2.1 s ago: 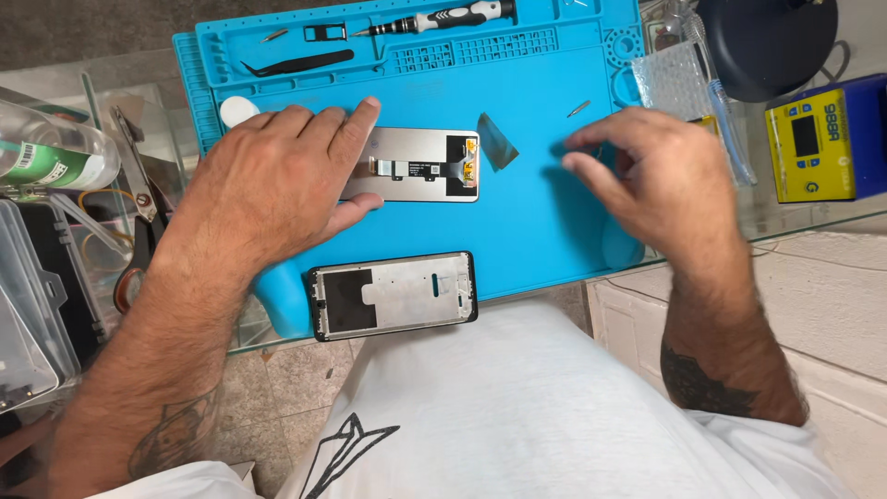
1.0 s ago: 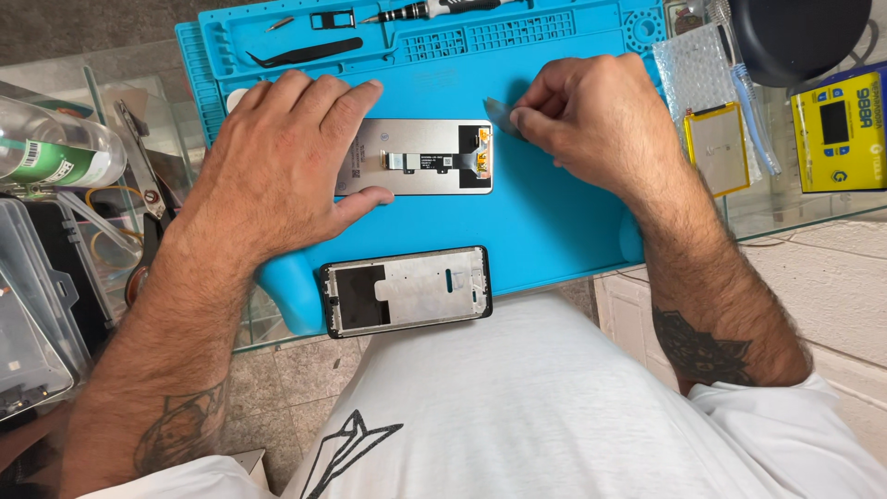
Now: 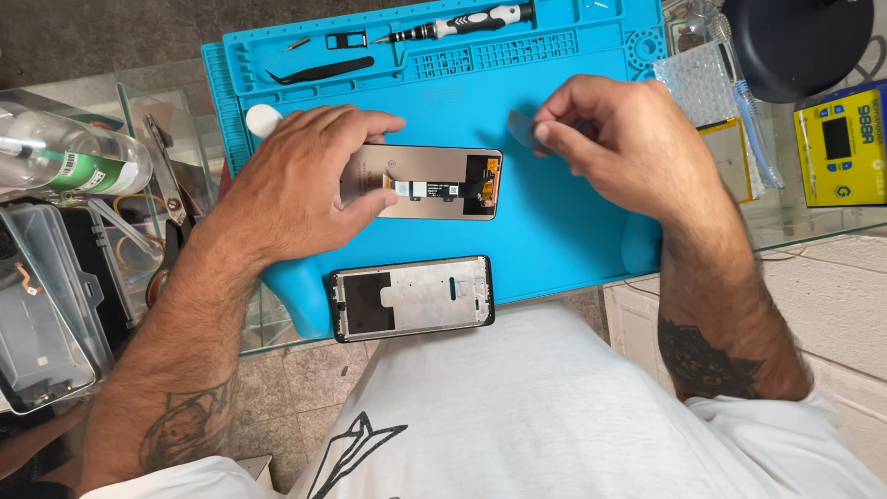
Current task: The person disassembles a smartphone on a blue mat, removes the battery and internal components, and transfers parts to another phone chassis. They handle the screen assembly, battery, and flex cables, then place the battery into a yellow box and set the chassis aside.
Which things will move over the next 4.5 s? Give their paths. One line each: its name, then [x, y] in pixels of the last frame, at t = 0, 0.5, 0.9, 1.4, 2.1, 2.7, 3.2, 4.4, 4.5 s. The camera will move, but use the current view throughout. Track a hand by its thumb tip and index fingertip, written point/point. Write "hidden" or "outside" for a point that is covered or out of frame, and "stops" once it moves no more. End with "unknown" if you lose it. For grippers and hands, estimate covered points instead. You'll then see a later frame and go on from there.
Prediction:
phone screen assembly: [419, 183] [410, 184] [434, 154] [621, 109] [652, 91] [568, 98] [614, 111] [650, 105] [657, 108]
yellow-edged phone battery: [723, 161] [723, 161] [723, 161] [723, 161] [723, 161] [703, 162] [780, 150] [717, 219] [715, 220]
small dark translucent film piece: [523, 129] [641, 230] [707, 213] [756, 243] [807, 211] hidden hidden hidden hidden
left hand: [392, 208]/[398, 127] [376, 161]/[397, 132] [403, 125]/[426, 94] [640, 61]/[672, 47] [711, 31]/[740, 43] [632, 36]/[659, 41] [687, 56]/[710, 62] [747, 46]/[735, 55] [750, 53]/[750, 38]
right hand: [542, 132]/[542, 142] [651, 231]/[652, 223] [714, 216]/[714, 212] [763, 248]/[764, 245] [801, 222]/[817, 217] [682, 203]/[766, 177] [807, 189]/[821, 175] [752, 263]/[773, 228] [764, 270]/[786, 240]

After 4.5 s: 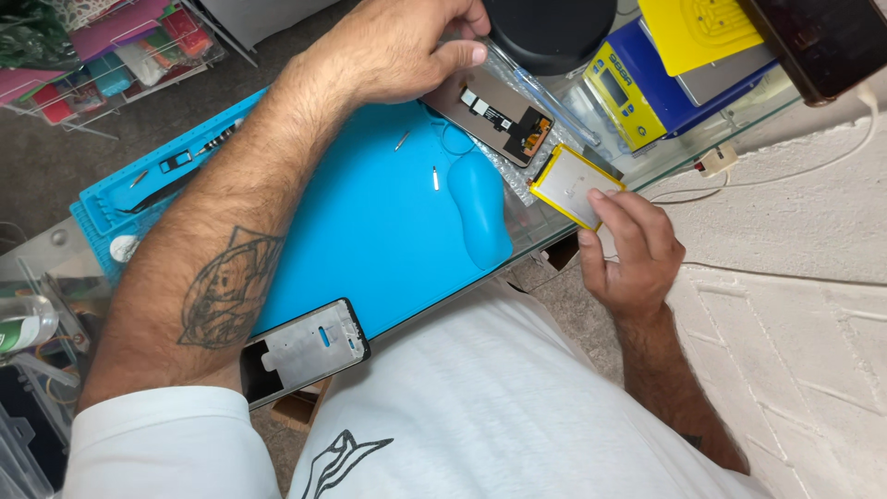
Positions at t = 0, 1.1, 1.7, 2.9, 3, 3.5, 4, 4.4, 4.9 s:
phone screen assembly: [484, 109] [443, 134] stops
phone chassis with silver plate: [295, 355] [282, 334] [283, 240] [282, 260] stops
yellow-edged phone battery: [575, 189] [596, 175] stops
left hand: [477, 53]/[475, 40] [255, 387]/[212, 314] [281, 300]/[216, 223] unknown
right hand: [585, 230]/[596, 195] [340, 354]/[275, 294] [345, 247]/[312, 210] [382, 248]/[427, 257] [383, 248]/[426, 256] [384, 256]/[426, 260] [406, 262]/[448, 258] [457, 226]/[478, 242] unknown

